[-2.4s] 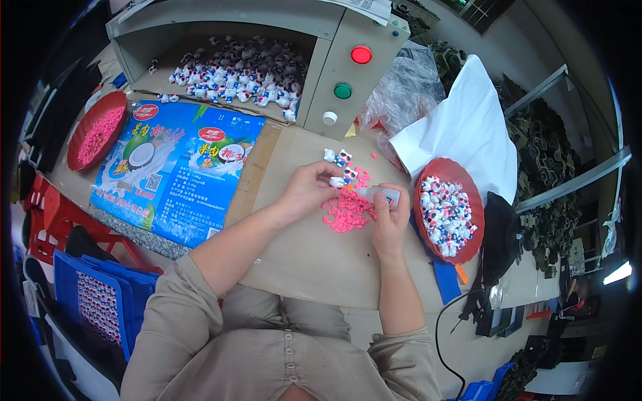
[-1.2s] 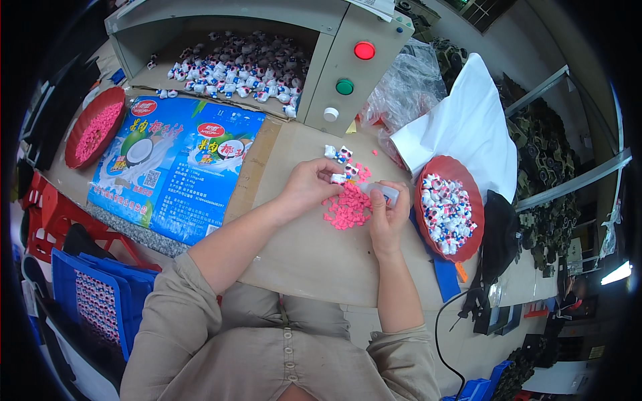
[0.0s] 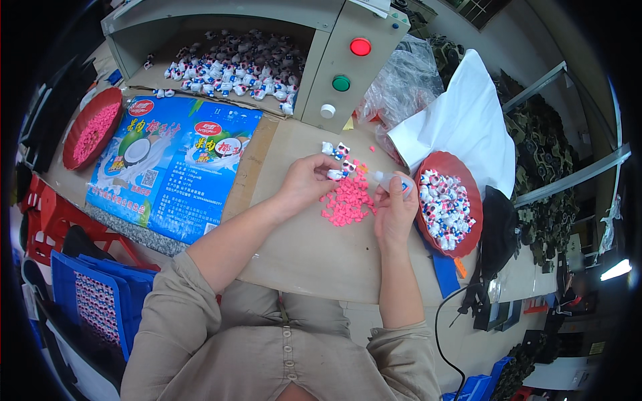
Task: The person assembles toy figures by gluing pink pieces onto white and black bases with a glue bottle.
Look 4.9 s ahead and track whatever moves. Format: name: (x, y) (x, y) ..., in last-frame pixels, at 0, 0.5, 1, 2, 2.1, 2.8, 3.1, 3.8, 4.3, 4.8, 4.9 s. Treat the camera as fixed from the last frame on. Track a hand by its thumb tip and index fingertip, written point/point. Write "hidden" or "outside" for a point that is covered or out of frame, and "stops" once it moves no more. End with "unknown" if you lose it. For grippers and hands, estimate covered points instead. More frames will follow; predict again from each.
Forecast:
glue bottle with yellow nozzle: (391, 181) (395, 194) (383, 217) (393, 210) (393, 216) (395, 231) (393, 232) (386, 194) (382, 196) stops
white toy figure: (335, 174) (337, 172) (337, 170) (347, 180) (346, 178) (345, 180) (347, 179) (350, 187) (351, 192) (350, 186) (349, 186)
left hand: (339, 186)/(340, 172) (342, 186)/(341, 173) (340, 182)/(341, 169) (351, 190)/(355, 177) (350, 190)/(355, 177) (350, 189)/(354, 177) (349, 189)/(355, 178) (351, 198)/(358, 184) (352, 202)/(359, 188) (350, 192)/(359, 181) (350, 192)/(357, 182)
right hand: (397, 180)/(398, 176) (400, 186)/(392, 182) (371, 218)/(376, 209) (382, 210)/(386, 206) (378, 215)/(384, 210) (385, 229)/(393, 227) (382, 232)/(385, 225) (362, 195)/(364, 191) (360, 197)/(362, 192) stops

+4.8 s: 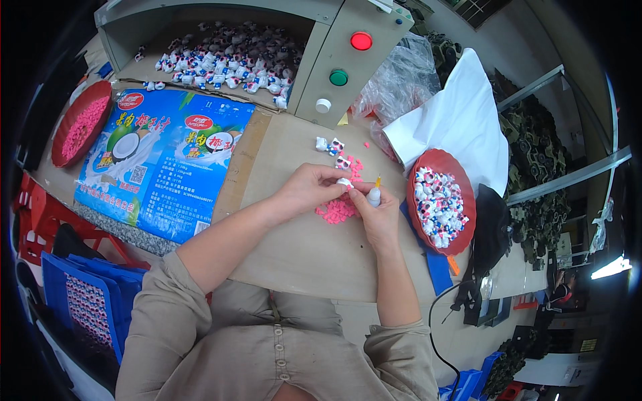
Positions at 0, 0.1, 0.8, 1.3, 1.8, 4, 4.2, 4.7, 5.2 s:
glue bottle with yellow nozzle: (374, 195) (373, 197) (371, 194) (371, 186) (390, 181) (383, 189) (385, 190) (392, 192) (382, 213)
white toy figure: (344, 183) (343, 183) (309, 155) (313, 168) (316, 180) (319, 178) (320, 179) (316, 169) (320, 176)
white toy figure: (321, 144) (321, 144) (321, 144) (324, 140) (331, 163) (334, 173) (335, 174) (330, 159) (341, 169)
left hand: (344, 189)/(353, 178) (344, 189)/(351, 179) (316, 142)/(325, 145) (323, 148)/(328, 133) (337, 167)/(344, 162) (338, 188)/(346, 168) (338, 187)/(347, 167) (338, 172)/(341, 156) (344, 181)/(351, 168)
right hand: (353, 193)/(353, 188) (352, 194)/(352, 188) (373, 180)/(367, 176) (383, 178)/(372, 171) (400, 178)/(395, 172) (378, 188)/(385, 184) (381, 187)/(388, 183) (387, 194)/(393, 183) (370, 212)/(373, 206)

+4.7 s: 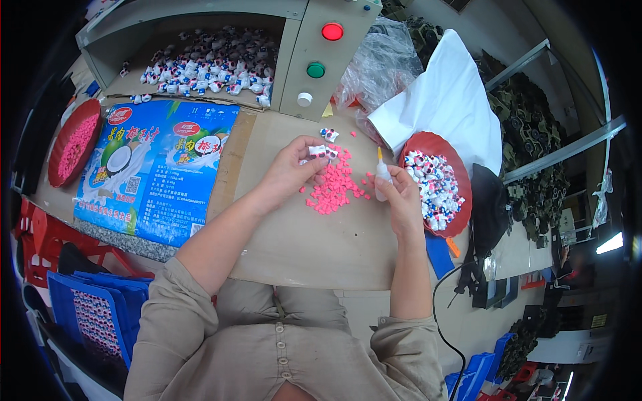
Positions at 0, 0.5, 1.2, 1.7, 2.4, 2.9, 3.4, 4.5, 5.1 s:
glue bottle with yellow nozzle: (382, 178) (374, 200) (377, 182) (370, 184) (366, 185) (362, 186) (431, 176) (378, 179) (369, 181)
white toy figure: (304, 162) (308, 169) (315, 179) (315, 182) (314, 178) (312, 177) (403, 165) hidden hidden
white toy figure: (317, 151) (328, 160) (334, 173) (334, 177) (333, 174) (330, 176) (418, 161) hidden hidden
white toy figure: (329, 134) (329, 134) (329, 134) (329, 134) (329, 134) (329, 134) (329, 134) (322, 170) (321, 174)
left hand: (326, 163)/(328, 148) (333, 171)/(338, 158) (334, 185)/(344, 169) (335, 187)/(346, 172) (332, 181)/(343, 172) (331, 180)/(342, 175) (417, 148)/(418, 155) (326, 182)/(328, 166) (327, 188)/(325, 172)
right hand: (377, 181)/(383, 169) (362, 201)/(365, 194) (354, 176)/(353, 173) (343, 181)/(347, 178) (342, 180)/(342, 178) (340, 181)/(339, 178) (427, 179)/(436, 170) (382, 177)/(379, 171) (370, 180)/(370, 176)

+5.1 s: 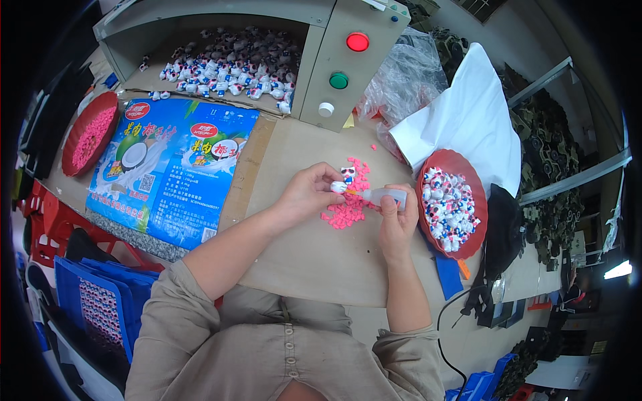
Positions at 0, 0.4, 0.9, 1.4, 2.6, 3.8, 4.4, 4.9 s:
glue bottle with yellow nozzle: (386, 197) (386, 196) (386, 199) (388, 198) (394, 217) (392, 201) (382, 204) (379, 212)
white toy figure: (338, 186) (339, 187) (338, 186) (338, 186) (342, 186) (349, 192) stops
left hand: (343, 200)/(343, 185) (343, 200)/(344, 185) (343, 199)/(341, 183) (343, 199)/(340, 183) (347, 199)/(346, 184) (348, 202)/(359, 187) stops
right hand: (387, 196)/(387, 192) (385, 197)/(386, 192) (381, 199)/(388, 194) (389, 196)/(392, 190) (387, 219)/(393, 216) (370, 200)/(368, 196) (359, 204)/(361, 200) (357, 205)/(357, 200)

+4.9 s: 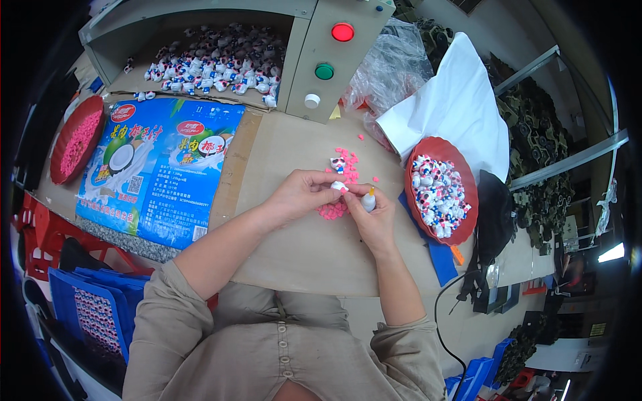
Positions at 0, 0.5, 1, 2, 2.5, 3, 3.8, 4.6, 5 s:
glue bottle with yellow nozzle: (369, 202) (364, 207) (382, 183) (374, 193) (372, 194) (370, 195) (371, 195) (385, 189) (392, 190)
white toy figure: (339, 186) (335, 191) (325, 187) (306, 179) stops
white toy figure: (338, 164) (338, 164) (338, 164) (325, 174) stops
left hand: (339, 195)/(348, 182) (334, 198)/(343, 187) (324, 152)/(321, 161) (333, 186)/(332, 170) (333, 188)/(332, 173) (332, 188)/(332, 173) (331, 186)/(330, 172) (332, 192)/(336, 175) (331, 187)/(335, 170)
right hand: (347, 196)/(347, 191) (345, 200)/(345, 195) (395, 178)/(386, 173) (367, 194)/(372, 187) (365, 196)/(371, 188) (359, 197)/(370, 188) (359, 197)/(371, 188) (393, 184)/(385, 176) (383, 190)/(385, 182)

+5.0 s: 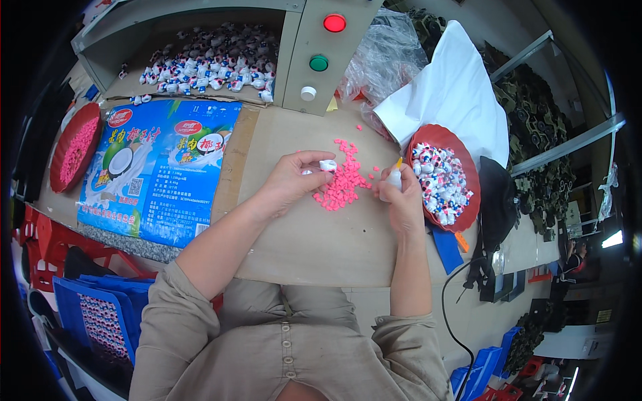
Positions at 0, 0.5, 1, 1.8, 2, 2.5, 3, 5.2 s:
glue bottle with yellow nozzle: (393, 179) (374, 197) (378, 193) (366, 187) (365, 187) (365, 185) (364, 186) (370, 183)
white toy figure: (306, 172) (305, 172) (309, 177) (315, 184) (315, 184) (317, 186) (315, 184) hidden
white toy figure: (328, 165) (326, 164) (333, 171) (337, 179) (338, 179) (339, 179) (338, 178) hidden
left hand: (332, 179)/(335, 161) (331, 176)/(334, 160) (335, 181)/(340, 165) (339, 187)/(345, 174) (337, 187)/(344, 175) (338, 188)/(345, 173) (340, 185)/(347, 176) (225, 92)/(231, 83)
right hand: (384, 180)/(386, 172) (364, 202)/(364, 191) (361, 202)/(364, 193) (349, 184)/(349, 182) (348, 183)/(349, 183) (348, 183)/(348, 178) (349, 182)/(348, 179) (369, 174)/(369, 169)

